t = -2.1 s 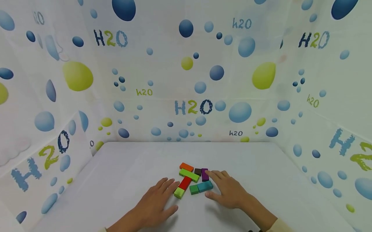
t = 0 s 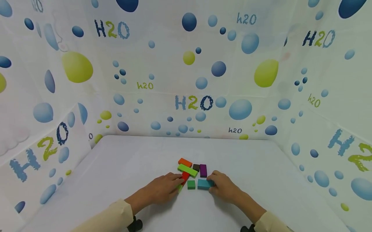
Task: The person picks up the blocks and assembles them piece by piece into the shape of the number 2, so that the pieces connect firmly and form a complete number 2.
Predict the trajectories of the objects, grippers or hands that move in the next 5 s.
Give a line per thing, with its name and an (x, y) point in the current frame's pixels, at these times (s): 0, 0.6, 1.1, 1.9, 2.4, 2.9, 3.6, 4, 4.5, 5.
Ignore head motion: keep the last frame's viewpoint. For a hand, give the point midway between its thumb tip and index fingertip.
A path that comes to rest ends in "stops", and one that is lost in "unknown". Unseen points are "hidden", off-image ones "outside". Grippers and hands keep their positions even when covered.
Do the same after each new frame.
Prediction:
teal rectangular block: (206, 184) (204, 196) (204, 210) (202, 212) (202, 215) stops
right hand: (203, 185) (202, 197) (201, 212) (200, 213) (199, 216) (199, 216) (194, 200) (192, 190) (191, 182) (190, 177)

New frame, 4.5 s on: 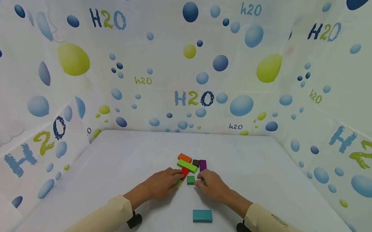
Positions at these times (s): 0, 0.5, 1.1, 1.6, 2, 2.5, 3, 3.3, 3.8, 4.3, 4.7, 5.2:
long lime-green block: (187, 166) (187, 166) (187, 166) (186, 165) (186, 165) (187, 164) (189, 163) (188, 163) (191, 162) (195, 169) (196, 174) (195, 183)
right hand: (191, 181) (189, 176) (188, 171) (188, 169) (188, 169) (189, 170) (191, 169) (191, 167) (194, 166) (198, 173) (199, 178) (199, 186)

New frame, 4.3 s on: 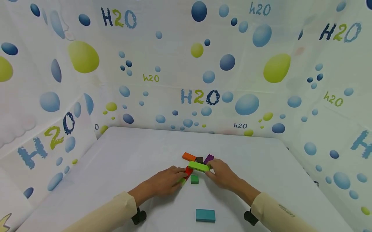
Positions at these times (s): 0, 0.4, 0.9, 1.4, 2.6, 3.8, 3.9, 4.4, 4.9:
long lime-green block: (199, 167) (200, 172) (198, 181) (192, 191) (179, 195) (185, 202) stops
left hand: (181, 180) (180, 180) (180, 181) (180, 180) (179, 171) stops
right hand: (201, 171) (203, 175) (202, 184) (195, 194) (183, 196) (188, 203) stops

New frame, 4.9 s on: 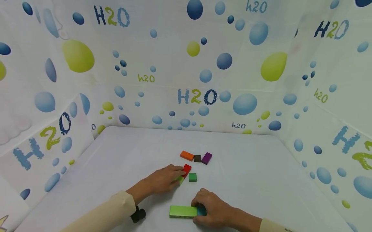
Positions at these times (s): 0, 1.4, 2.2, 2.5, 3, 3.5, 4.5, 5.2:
red rectangular block: (186, 169) (186, 169) (186, 169) (184, 170) (182, 171) (181, 171) (183, 174) (182, 190)
left hand: (178, 179) (179, 178) (178, 177) (173, 177) (168, 176) (166, 179) (174, 183) (171, 193)
right hand: (186, 213) (187, 176) (183, 170) (181, 169) (179, 170) (179, 171) (180, 176) (180, 192)

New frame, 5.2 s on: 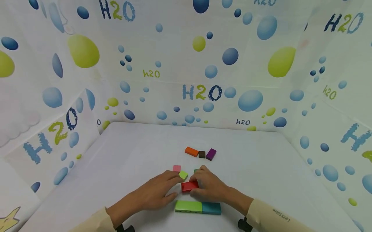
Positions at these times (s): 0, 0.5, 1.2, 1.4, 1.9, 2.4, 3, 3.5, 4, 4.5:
red rectangular block: (189, 186) (188, 192) (186, 194) (187, 194) (187, 193) (190, 192) stops
purple rectangular block: (211, 154) (211, 154) (211, 154) (211, 154) (211, 154) (211, 154) (211, 156) (210, 156) (212, 160) (212, 162)
left hand: (177, 188) (174, 196) (174, 202) (175, 201) (179, 203) (183, 205) stops
right hand: (185, 187) (183, 192) (182, 194) (182, 194) (186, 183) (197, 166) (207, 157) (207, 157) (208, 159) (207, 163)

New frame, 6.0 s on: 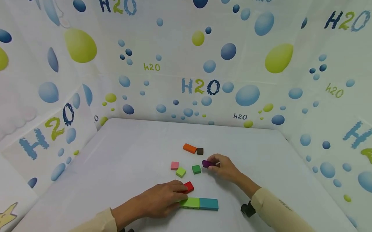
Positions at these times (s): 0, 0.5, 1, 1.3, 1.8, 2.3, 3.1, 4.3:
purple rectangular block: (209, 164) (205, 171) (200, 179) (200, 181) (199, 182) stops
right hand: (203, 164) (200, 172) (195, 178) (194, 180) (193, 181) (194, 181) (195, 174) (192, 170)

